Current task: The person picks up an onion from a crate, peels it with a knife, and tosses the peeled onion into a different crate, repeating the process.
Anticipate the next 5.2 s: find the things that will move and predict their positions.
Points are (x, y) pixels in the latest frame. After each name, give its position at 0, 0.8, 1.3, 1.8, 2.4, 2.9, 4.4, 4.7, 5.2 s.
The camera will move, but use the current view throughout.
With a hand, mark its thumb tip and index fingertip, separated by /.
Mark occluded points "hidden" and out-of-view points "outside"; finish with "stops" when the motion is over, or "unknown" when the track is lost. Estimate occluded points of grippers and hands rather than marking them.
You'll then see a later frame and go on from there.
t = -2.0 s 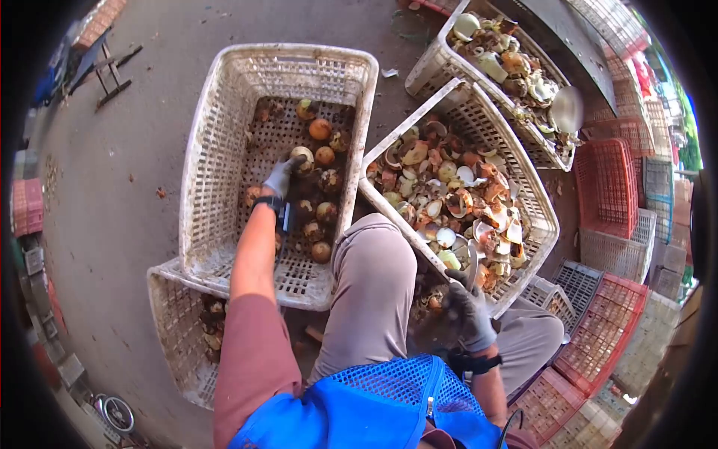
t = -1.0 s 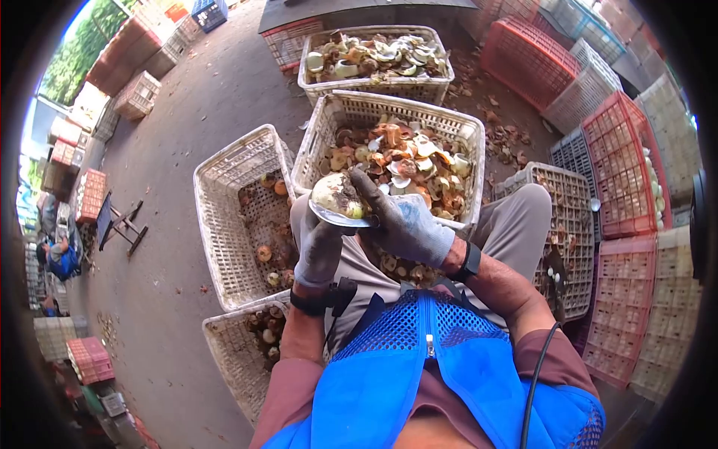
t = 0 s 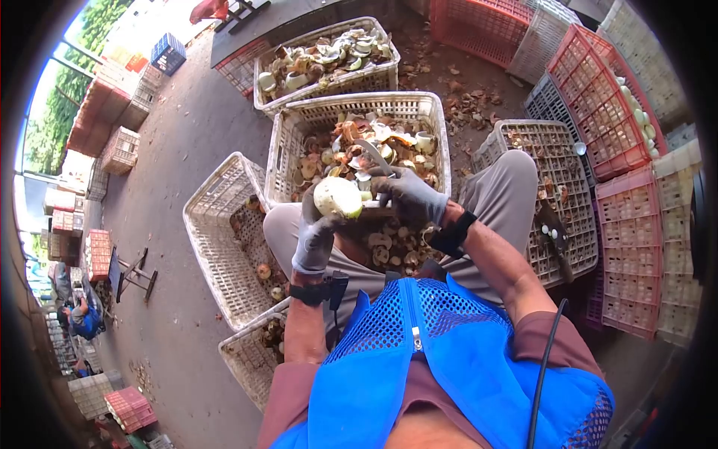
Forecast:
curved paring knife: (378, 159) (351, 213) (348, 234) (361, 196) (367, 168) (348, 226) hidden hidden hidden
large pale yellow onion: (338, 199) (326, 205) (339, 217) (348, 215) (337, 204) (343, 210) (345, 221) (343, 229) (345, 246)
left hand: (337, 217)/(328, 180) (325, 227)/(309, 178) (347, 233)/(336, 194) (348, 233)/(341, 194) (330, 220)/(328, 188) (321, 212)/(335, 192) (333, 219)/(343, 196) (330, 228)/(347, 186) (334, 245)/(362, 202)
right hand: (374, 181)/(368, 176) (355, 227)/(354, 177) (369, 225)/(347, 186) (377, 212)/(356, 175) (382, 192)/(374, 165) (367, 234)/(360, 181) (391, 224)/(373, 193) (385, 236)/(368, 216) (403, 239)/(378, 215)

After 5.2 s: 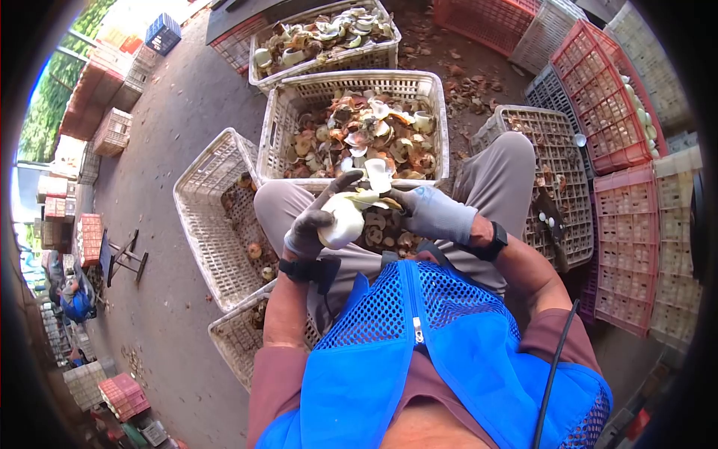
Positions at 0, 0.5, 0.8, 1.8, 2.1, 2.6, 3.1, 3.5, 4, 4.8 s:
curved paring knife: hidden (374, 179) (371, 194) (484, 130) (511, 116) hidden hidden hidden (349, 177) (345, 185)
large pale yellow onion: (340, 221) (329, 178) (317, 180) (349, 188) (480, 125) hidden hidden hidden hidden hidden
left hand: (329, 219)/(359, 176) (307, 191)/(321, 156) (318, 187)/(311, 152) (361, 205)/(334, 155) (360, 202)/(337, 158) (260, 201)/(253, 184) (235, 244)/(232, 235) (243, 248)/(243, 247) (264, 241)/(262, 241) (280, 206)/(269, 204)
right hand: (400, 216)/(375, 190) (371, 208)/(368, 206) (357, 204)/(350, 174) (361, 184)/(350, 184) (501, 134)/(477, 154) (596, 52)/(592, 54) (397, 124)/(398, 114) (352, 175)/(350, 174) (348, 193)/(345, 188) (348, 200)/(345, 195)

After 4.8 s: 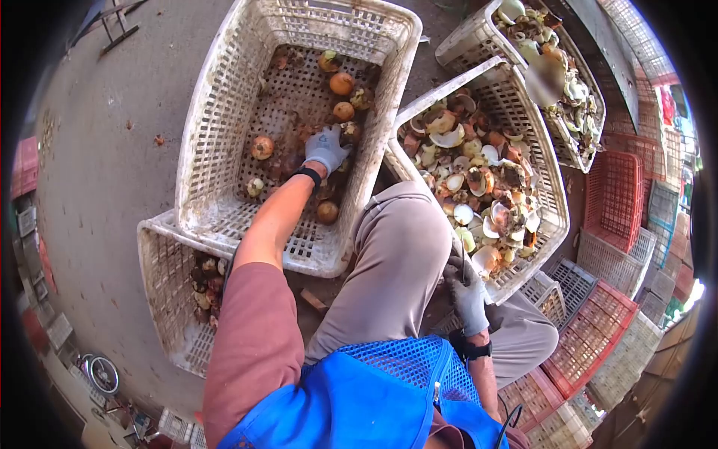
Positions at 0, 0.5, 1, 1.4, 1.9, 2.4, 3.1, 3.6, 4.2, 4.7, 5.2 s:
curved paring knife: (460, 256) (464, 269) (472, 284) (522, 378) (510, 349) hidden hidden hidden (508, 382) (507, 373) hidden
brown-skinned onion: (348, 132) (345, 133) (417, 175) (520, 334) (513, 335) (510, 328) (508, 315) (511, 345) (496, 327) (488, 307) (490, 331)
left hand: (350, 148)/(337, 128) (352, 133)/(341, 123) (419, 252)/(442, 168) (521, 404)/(553, 347) (520, 394)/(538, 344) (510, 385)/(524, 351) (499, 383)/(533, 340) (513, 405)/(541, 350) (498, 377)/(522, 339) (485, 360)/(503, 325) (495, 379)/(511, 347)
right hand: (448, 273)/(448, 261) (449, 275)/(450, 261) (472, 301)/(486, 283) (506, 374)/(571, 366) (506, 343)/(550, 340) (505, 307)/(532, 289) (526, 338)/(508, 322) (514, 398)/(540, 367) (502, 368)/(549, 368) (494, 367)/(544, 360) (509, 348)/(543, 350)

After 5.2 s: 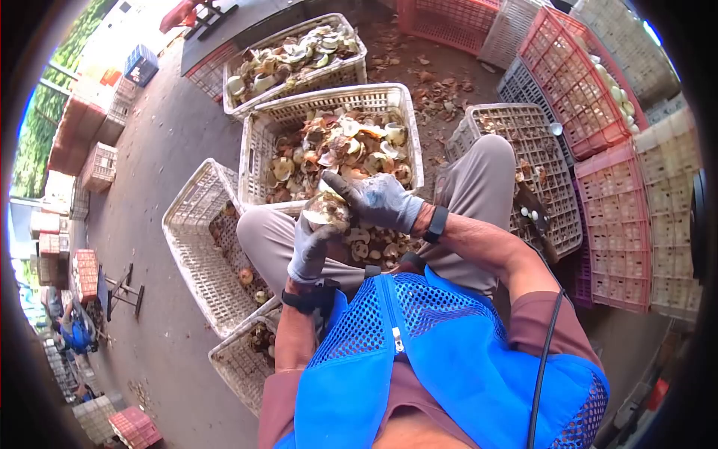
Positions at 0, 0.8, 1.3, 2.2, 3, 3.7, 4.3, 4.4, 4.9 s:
curved paring knife: hidden hidden (328, 213) (323, 195) hidden hidden hidden hidden hidden
brown-skinned onion: (326, 212) (324, 204) (310, 206) (301, 217) (309, 202) (280, 242) (282, 231) (286, 230) (304, 250)
left hand: (336, 228)/(333, 200) (320, 209)/(320, 187) (291, 214)/(299, 185) (286, 223)/(300, 187) (283, 212)/(286, 187) (281, 249)/(276, 211) (275, 234)/(286, 203) (279, 232)/(291, 204) (310, 258)/(310, 220)
right hand: (351, 201)/(329, 171) (339, 202)/(332, 185) (344, 220)/(321, 180) (340, 224)/(313, 193) (346, 214)/(338, 217) (340, 240)/(334, 241) (355, 235)/(332, 211) (354, 236)/(330, 203) (357, 236)/(313, 205)

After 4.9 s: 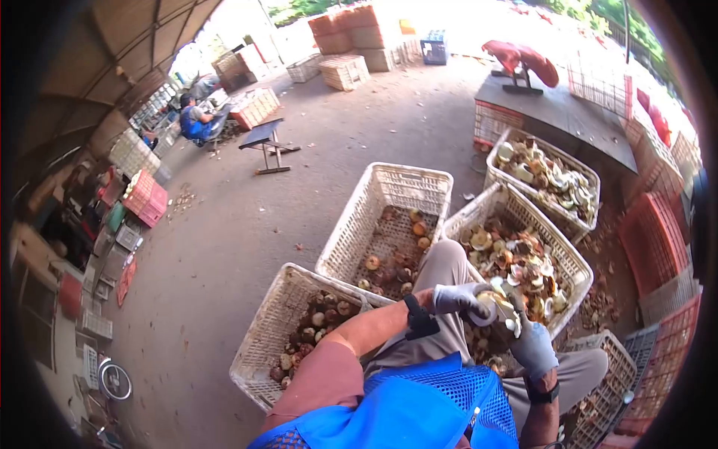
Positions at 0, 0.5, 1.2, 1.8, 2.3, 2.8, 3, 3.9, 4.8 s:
curved paring knife: hidden hidden hidden hidden (539, 292) (584, 338) (637, 364) hidden (512, 288)
brown-skinned onion: (485, 309) (508, 281) (504, 285) (491, 274) (514, 299) (564, 341) (624, 358) hidden hidden
left hand: (487, 317)/(504, 298) (504, 287)/(506, 262) (499, 307)/(511, 273) (492, 294)/(501, 270) (504, 312)/(521, 287) (513, 315)/(520, 298) (515, 320)/(523, 309) (418, 235)/(427, 230) (414, 232)/(404, 227)
right hand: (511, 336)/(516, 293) (504, 307)/(508, 297) (500, 313)/(496, 314) (547, 278)/(550, 267) (529, 298)/(512, 300) (577, 344)/(548, 349) (630, 368)/(616, 355) (551, 284)/(545, 280) (500, 296)/(500, 293)

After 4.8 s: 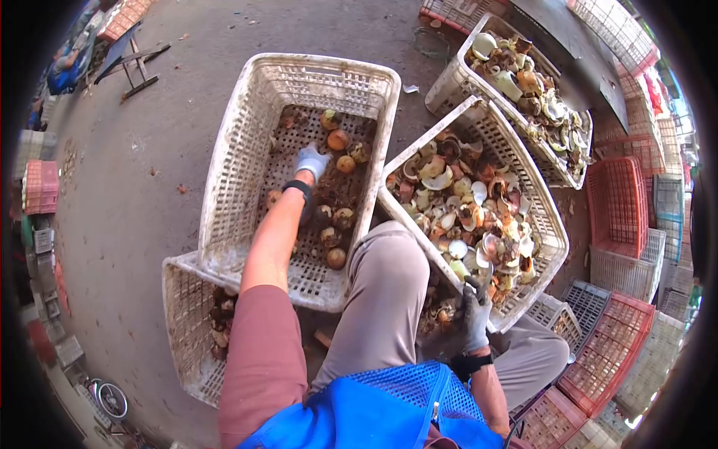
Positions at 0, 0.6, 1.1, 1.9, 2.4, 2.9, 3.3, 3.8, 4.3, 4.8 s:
curved paring knife: (485, 281) (487, 277) (488, 277) (498, 369) (499, 377) (514, 324) (521, 347) (531, 381) (503, 391) (521, 376)
small golden onion: (344, 218) (344, 218) (370, 241) (503, 362) (509, 384) (488, 362) (510, 387) (524, 393) (515, 394) (504, 385)
left hand: (330, 156)/(314, 146) (313, 211)/(314, 197) (347, 217)/(345, 212) (491, 400)/(519, 315) (500, 407)/(527, 357) (487, 380)/(501, 340) (500, 401)/(528, 372) (520, 412)/(538, 364) (505, 412)/(530, 373) (500, 398)/(521, 366)
right hand: (467, 291)/(466, 280) (468, 283)/(467, 278) (469, 286)/(466, 278) (488, 375)/(541, 350) (492, 378)/(542, 358) (496, 339)/(528, 317) (519, 376)/(495, 379) (507, 397)/(541, 372) (496, 393)/(547, 374) (506, 377)/(549, 371)

